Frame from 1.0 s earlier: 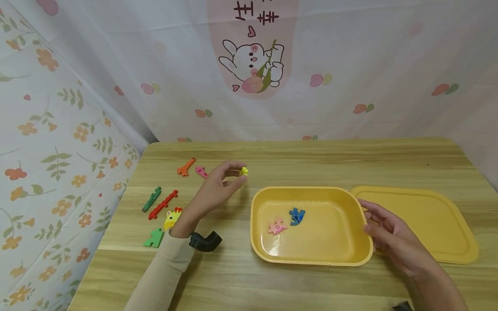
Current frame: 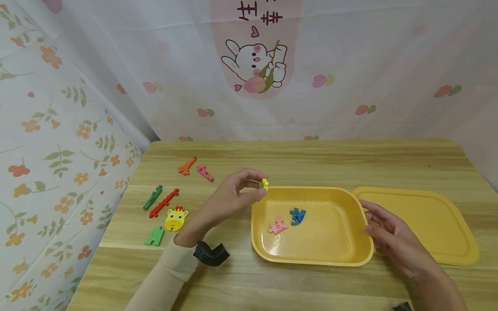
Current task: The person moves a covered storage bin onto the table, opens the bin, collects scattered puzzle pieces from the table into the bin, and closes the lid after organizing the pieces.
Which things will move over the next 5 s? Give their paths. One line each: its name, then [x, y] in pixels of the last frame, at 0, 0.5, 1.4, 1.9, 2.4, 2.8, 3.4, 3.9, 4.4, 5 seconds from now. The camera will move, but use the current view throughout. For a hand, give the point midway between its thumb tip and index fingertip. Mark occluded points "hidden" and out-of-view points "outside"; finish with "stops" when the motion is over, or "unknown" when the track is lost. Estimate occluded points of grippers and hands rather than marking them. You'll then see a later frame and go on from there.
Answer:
yellow puzzle piece with orange spots: [265, 185] [278, 195] [287, 210] [289, 219] [289, 223] [283, 227] stops
left hand: [269, 187] [283, 197] [295, 213] [299, 220] [301, 221] [298, 217] [266, 210] [223, 212] [191, 217] [187, 220]

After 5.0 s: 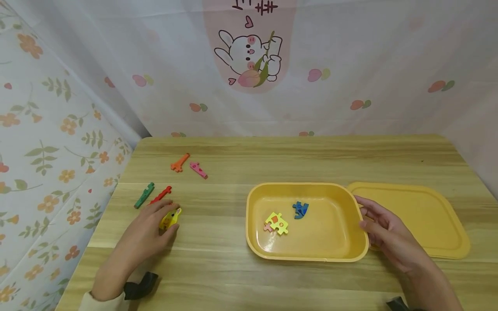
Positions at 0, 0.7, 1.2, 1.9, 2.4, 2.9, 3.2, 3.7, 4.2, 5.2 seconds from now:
yellow giraffe head puzzle piece: [170, 219] [173, 214] [182, 200] [215, 190] [229, 189] [241, 192] [252, 194] [256, 198] [265, 205] [275, 208]
left hand: [181, 218] [182, 214] [191, 201] [224, 193] [236, 192] [248, 194] [257, 196] [262, 200] [270, 208] [279, 211]

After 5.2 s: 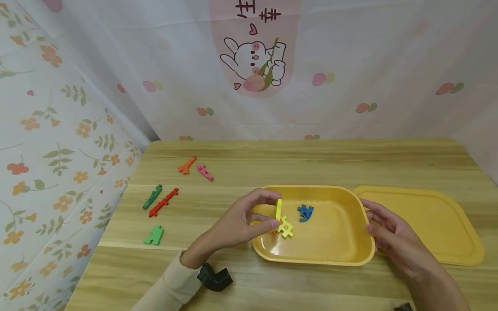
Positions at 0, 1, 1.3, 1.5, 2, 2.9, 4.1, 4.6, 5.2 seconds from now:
yellow giraffe head puzzle piece: [279, 210] [289, 214] [292, 218] [296, 226] [306, 228] stops
left hand: [282, 213] [299, 219] [300, 219] [297, 217] [286, 213] [223, 218] [182, 232] [179, 238] [175, 237]

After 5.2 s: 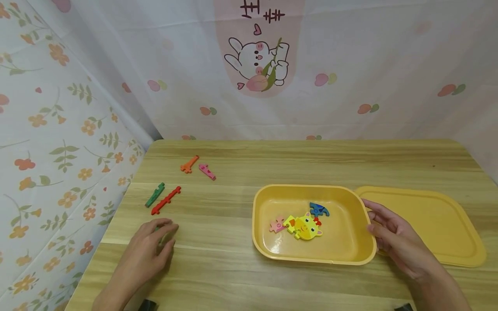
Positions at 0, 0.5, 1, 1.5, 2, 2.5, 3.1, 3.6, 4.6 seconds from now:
light green puzzle piece: hidden [162, 235] [159, 232] [171, 215] [189, 200] [195, 191] [199, 190] [207, 186] [223, 184]
left hand: [178, 235] [173, 233] [170, 231] [183, 215] [199, 203] [204, 195] [208, 194] [217, 189] [232, 187]

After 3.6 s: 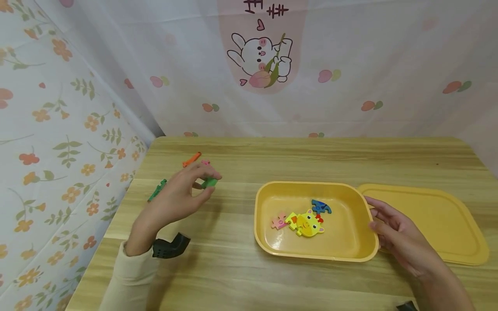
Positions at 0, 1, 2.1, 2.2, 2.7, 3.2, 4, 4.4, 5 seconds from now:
light green puzzle piece: [209, 182] [225, 181] [228, 177] [229, 177] [231, 178] [234, 179] stops
left hand: [219, 185] [234, 184] [237, 179] [237, 179] [240, 181] [242, 182] [244, 182] stops

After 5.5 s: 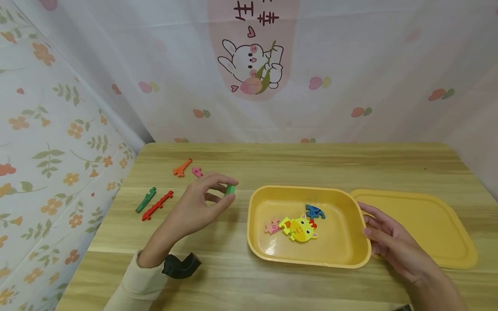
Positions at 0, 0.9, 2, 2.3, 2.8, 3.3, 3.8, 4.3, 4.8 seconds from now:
light green puzzle piece: [230, 190] [233, 190] [238, 189] [243, 190] [248, 191] [251, 192] [255, 191] [258, 191] [260, 191]
left hand: [239, 193] [241, 193] [244, 192] [249, 192] [254, 193] [257, 194] [262, 195] [265, 195] [266, 195]

